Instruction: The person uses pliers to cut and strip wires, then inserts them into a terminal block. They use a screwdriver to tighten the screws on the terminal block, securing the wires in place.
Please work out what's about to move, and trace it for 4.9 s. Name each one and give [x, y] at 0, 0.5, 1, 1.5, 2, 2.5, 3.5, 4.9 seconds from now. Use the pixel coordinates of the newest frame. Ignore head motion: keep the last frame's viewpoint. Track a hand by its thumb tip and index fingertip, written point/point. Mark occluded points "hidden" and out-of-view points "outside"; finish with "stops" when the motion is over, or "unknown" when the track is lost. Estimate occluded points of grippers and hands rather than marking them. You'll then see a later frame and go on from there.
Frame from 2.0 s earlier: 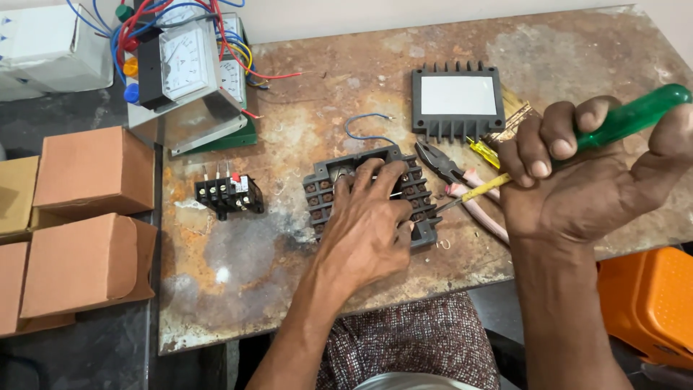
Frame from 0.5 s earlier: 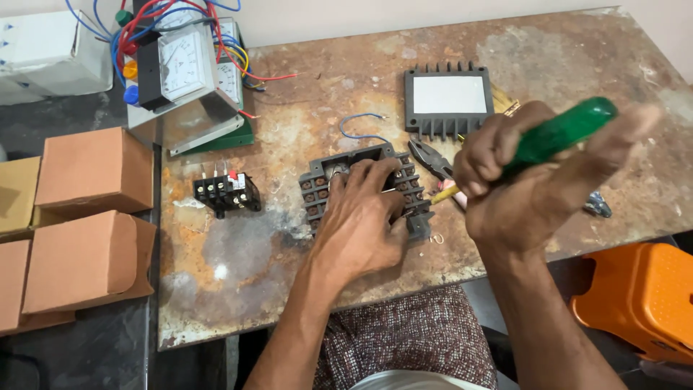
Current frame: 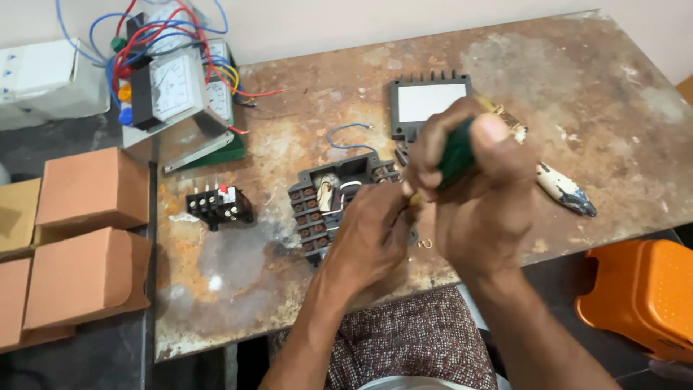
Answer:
green-handled screwdriver with yellow shaft: [447, 168] [439, 160] [448, 150] [450, 145] [447, 146] [511, 144] [497, 147] [437, 200]
left hand: [412, 205]/[416, 213] [403, 208]/[409, 210] [407, 201]/[415, 214] [407, 210]/[414, 210] [403, 211]/[412, 212] [371, 208]/[402, 187] [362, 206]/[387, 181] [384, 242]/[385, 223]
right hand: [493, 132]/[442, 167] [478, 117]/[424, 165] [488, 104]/[439, 168] [479, 94]/[443, 166] [465, 98]/[442, 163] [580, 80]/[517, 138] [568, 80]/[503, 144] [421, 209]/[421, 207]

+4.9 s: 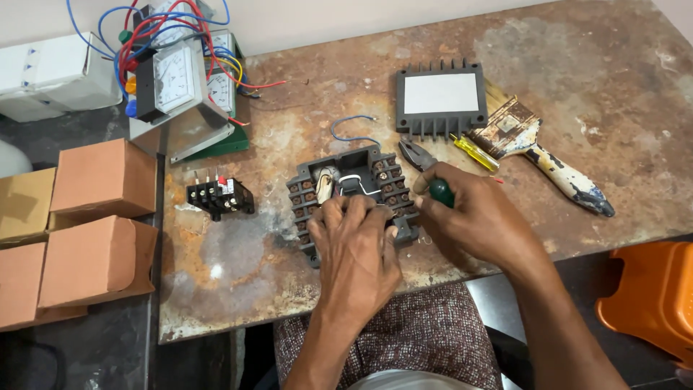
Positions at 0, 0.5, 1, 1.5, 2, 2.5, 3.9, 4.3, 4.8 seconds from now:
right hand: [423, 202]/[424, 200] [416, 206]/[421, 200] [417, 205]/[424, 199] [422, 207]/[423, 200] [421, 205]/[421, 192] [416, 201]/[419, 182] [414, 204]/[417, 187] [423, 200]/[422, 192] [426, 202]/[422, 186]

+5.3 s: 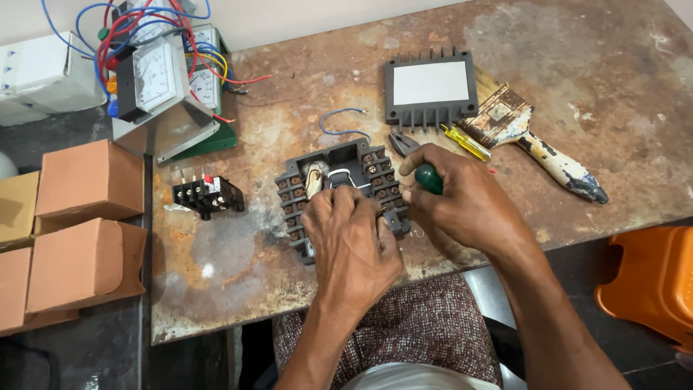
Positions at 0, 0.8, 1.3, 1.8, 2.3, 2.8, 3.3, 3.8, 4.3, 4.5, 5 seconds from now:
green-handled screwdriver with yellow shaft: [429, 180] [432, 179] [433, 179] [428, 181] [427, 182] [428, 181] [426, 182] [428, 183] [426, 184] [427, 184] [454, 158]
left hand: [380, 234]/[373, 212] [384, 233]/[374, 211] [381, 232]/[374, 210] [382, 229]/[374, 209] [384, 227]/[377, 207] [385, 230]/[380, 209] [377, 235]/[376, 212] [366, 225]/[375, 209] [364, 224]/[374, 200] [367, 225]/[373, 197] [361, 225]/[365, 196]
right hand: [409, 196]/[409, 174] [413, 192]/[414, 174] [411, 192]/[413, 177] [414, 194]/[413, 174] [410, 198]/[415, 173] [408, 197]/[415, 175] [409, 201]/[412, 176] [407, 201]/[415, 177] [405, 201]/[414, 187] [405, 204]/[414, 188] [410, 158]/[414, 161]

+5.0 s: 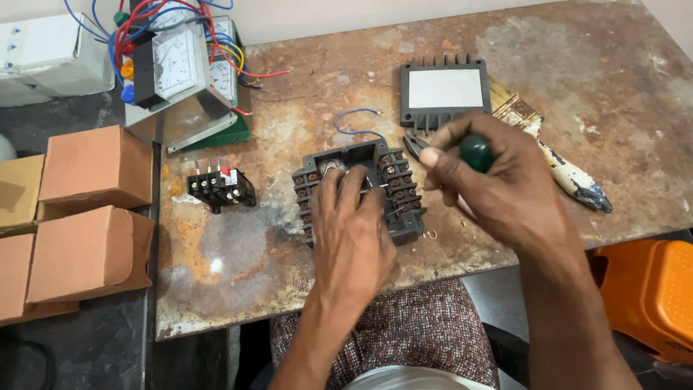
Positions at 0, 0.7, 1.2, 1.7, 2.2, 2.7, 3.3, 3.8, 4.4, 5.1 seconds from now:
green-handled screwdriver with yellow shaft: [471, 157] [492, 130] [479, 124] [448, 119] [485, 115] [505, 115] [488, 112] [460, 113] [457, 119] [453, 120]
left hand: [369, 222]/[374, 194] [370, 215]/[385, 181] [371, 220]/[395, 188] [371, 227]/[393, 185] [372, 223]/[389, 184] [379, 215]/[373, 184] [383, 217]/[378, 185] [384, 218]/[379, 185] [380, 216]/[362, 177] [379, 214]/[362, 177]
right hand: [427, 156]/[430, 159] [575, 69]/[513, 119] [551, 53]/[504, 115] [516, 49]/[480, 125] [580, 18]/[507, 105] [632, 49]/[553, 95] [600, 42]/[527, 92] [554, 40]/[491, 87] [497, 33]/[463, 131] [534, 32]/[476, 119]

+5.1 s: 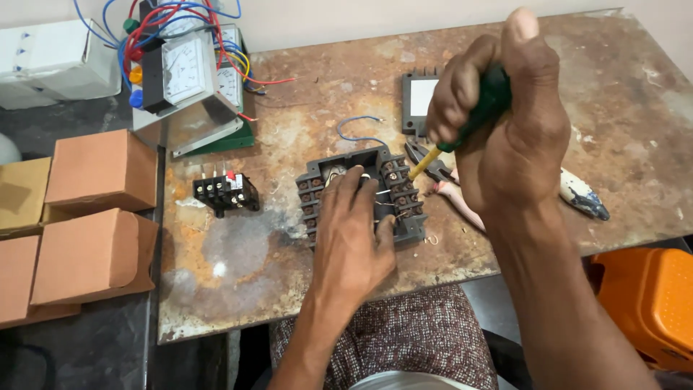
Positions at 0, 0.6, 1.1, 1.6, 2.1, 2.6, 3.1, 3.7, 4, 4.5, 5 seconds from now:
green-handled screwdriver with yellow shaft: [459, 132] [459, 135] [413, 133] [407, 129] [393, 123] [369, 119] [346, 118] [335, 122] [322, 124] [322, 124] [329, 123]
open dark grey terminal block housing: [361, 203] [361, 206] [373, 213] [381, 212] stops
left hand: [382, 222]/[366, 186] [309, 220]/[301, 179] [344, 235]/[320, 180] [354, 230]/[331, 179] [357, 231]/[326, 184] [356, 230]/[328, 188] [354, 229]/[323, 183] [352, 231]/[329, 188] [353, 228]/[325, 188] [351, 230]/[321, 191] [350, 232]/[322, 194]
right hand: [534, 55]/[480, 132] [539, 60]/[478, 132] [499, 55]/[436, 130] [494, 56]/[446, 126] [468, 52]/[426, 124] [423, 46]/[396, 114] [381, 38]/[373, 104] [341, 43]/[354, 122] [338, 16]/[344, 105] [328, 7]/[348, 113] [342, 10]/[346, 117]

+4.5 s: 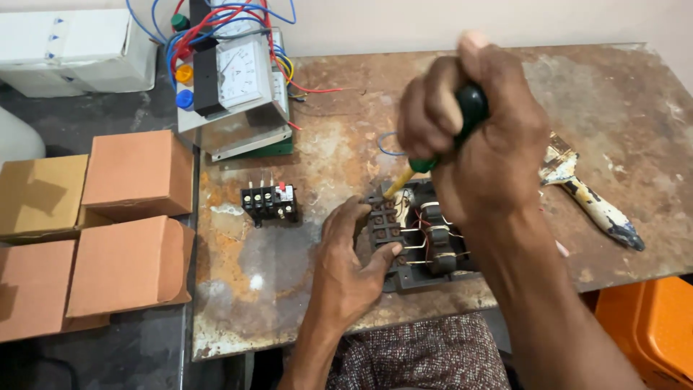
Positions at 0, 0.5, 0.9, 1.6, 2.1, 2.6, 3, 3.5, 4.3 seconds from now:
green-handled screwdriver with yellow shaft: [435, 149] [441, 150] [458, 146] [462, 164] [447, 174] [448, 167] [456, 170] [448, 175] [442, 161]
left hand: [396, 247]/[365, 204] [395, 249]/[365, 207] [397, 249]/[370, 203] [396, 248]/[379, 213] [396, 247]/[376, 213] [396, 247]/[371, 201] [394, 247]/[374, 200] [396, 250]/[374, 201] [413, 269]/[368, 200]
right hand: [485, 36]/[456, 140] [497, 41]/[452, 143] [531, 49]/[480, 151] [535, 65]/[473, 164] [491, 93]/[458, 177] [524, 81]/[470, 174] [487, 88]/[473, 159] [485, 93]/[447, 170] [501, 50]/[449, 159]

